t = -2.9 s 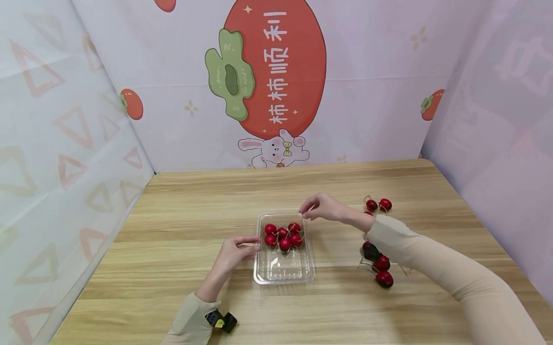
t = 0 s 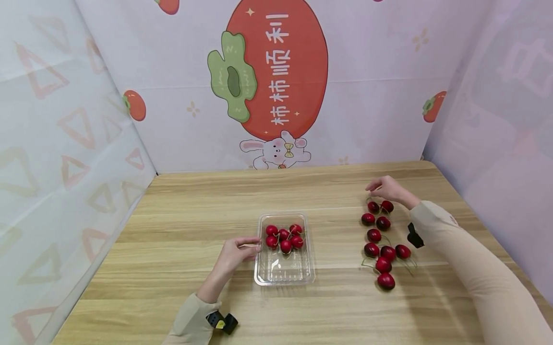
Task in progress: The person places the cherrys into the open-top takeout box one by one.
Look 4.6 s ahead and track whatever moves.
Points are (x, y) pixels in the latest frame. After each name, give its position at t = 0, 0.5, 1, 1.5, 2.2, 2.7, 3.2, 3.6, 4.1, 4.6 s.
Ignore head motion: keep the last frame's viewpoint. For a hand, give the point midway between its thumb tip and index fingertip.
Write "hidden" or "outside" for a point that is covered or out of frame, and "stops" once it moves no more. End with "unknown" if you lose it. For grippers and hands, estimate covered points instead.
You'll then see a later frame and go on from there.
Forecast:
pair of red cherries: (380, 207) (380, 207) (380, 207) (380, 207) (380, 208) (380, 208) (379, 208) (379, 205) (377, 201) (371, 199)

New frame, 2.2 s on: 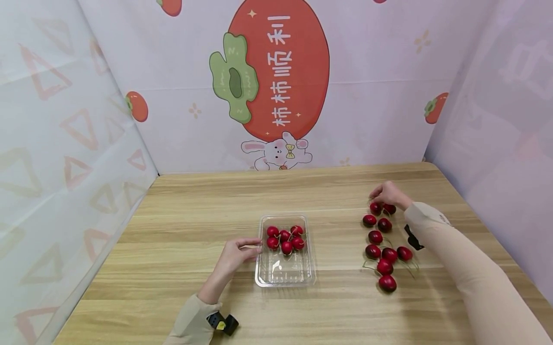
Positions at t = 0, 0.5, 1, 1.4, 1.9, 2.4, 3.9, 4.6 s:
pair of red cherries: (382, 209) (382, 209) (380, 210) (380, 206) (379, 202) (372, 200) (342, 208) (321, 211)
right hand: (374, 200) (376, 197) (378, 194) (380, 191) (379, 186) (373, 184) (339, 192) (317, 195)

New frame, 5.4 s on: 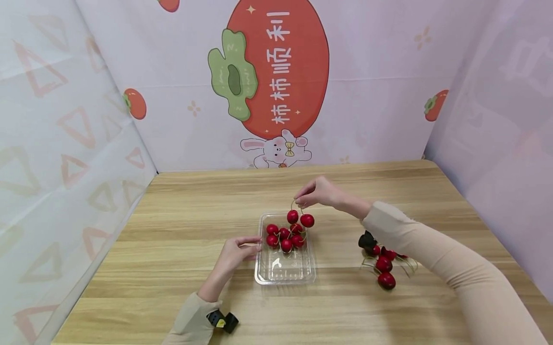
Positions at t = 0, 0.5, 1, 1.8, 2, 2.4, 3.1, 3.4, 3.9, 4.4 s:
pair of red cherries: (300, 218) (292, 228) (290, 238) (292, 249) (293, 250) (293, 252) (293, 254) (292, 254) (290, 258) (285, 261)
right hand: (296, 202) (290, 211) (287, 221) (288, 233) (288, 235) (288, 239) (289, 240) (289, 240) (287, 242) (294, 235)

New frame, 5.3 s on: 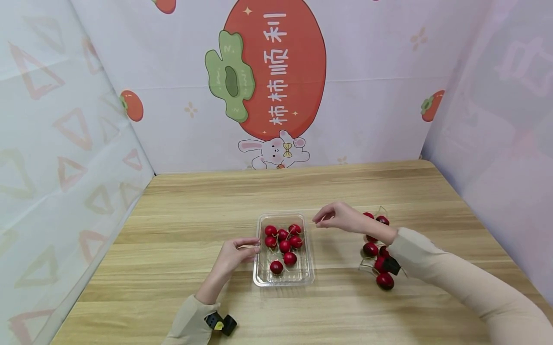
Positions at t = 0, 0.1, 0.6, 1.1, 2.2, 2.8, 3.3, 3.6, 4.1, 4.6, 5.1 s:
right hand: (317, 225) (321, 223) (339, 215) (356, 208) (378, 204) stops

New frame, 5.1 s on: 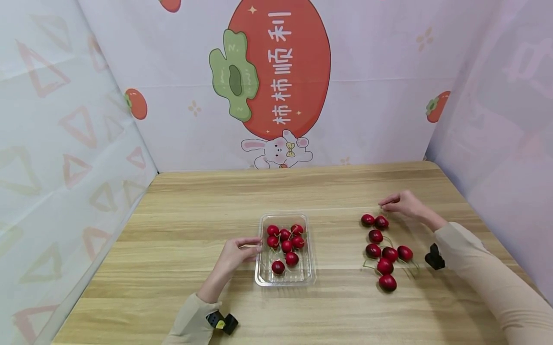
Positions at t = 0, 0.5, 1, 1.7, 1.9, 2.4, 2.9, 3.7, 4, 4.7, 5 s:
pair of red cherries: (374, 221) (372, 218) (369, 214) (358, 213) (353, 214) (342, 217) (328, 225) (308, 236) (304, 241) (297, 252) (296, 258)
right hand: (385, 207) (382, 202) (380, 198) (368, 197) (363, 197) (351, 199) (336, 206) (315, 217) (310, 222) (302, 232) (301, 237)

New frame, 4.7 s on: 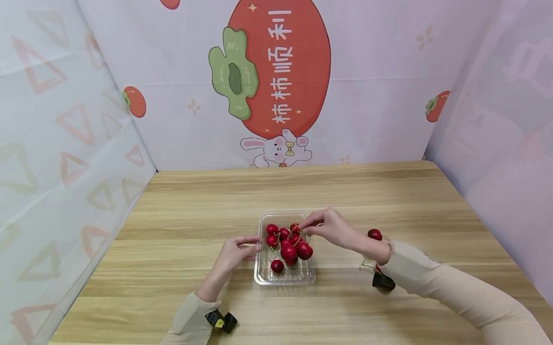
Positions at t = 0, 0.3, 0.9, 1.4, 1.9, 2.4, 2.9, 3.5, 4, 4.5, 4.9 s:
pair of red cherries: (296, 251) (295, 257) (294, 264) (294, 268) (293, 269) stops
right hand: (302, 231) (300, 237) (297, 245) (296, 250) (295, 254) (295, 259) (295, 263) (295, 263) (298, 256) (308, 247) (320, 243)

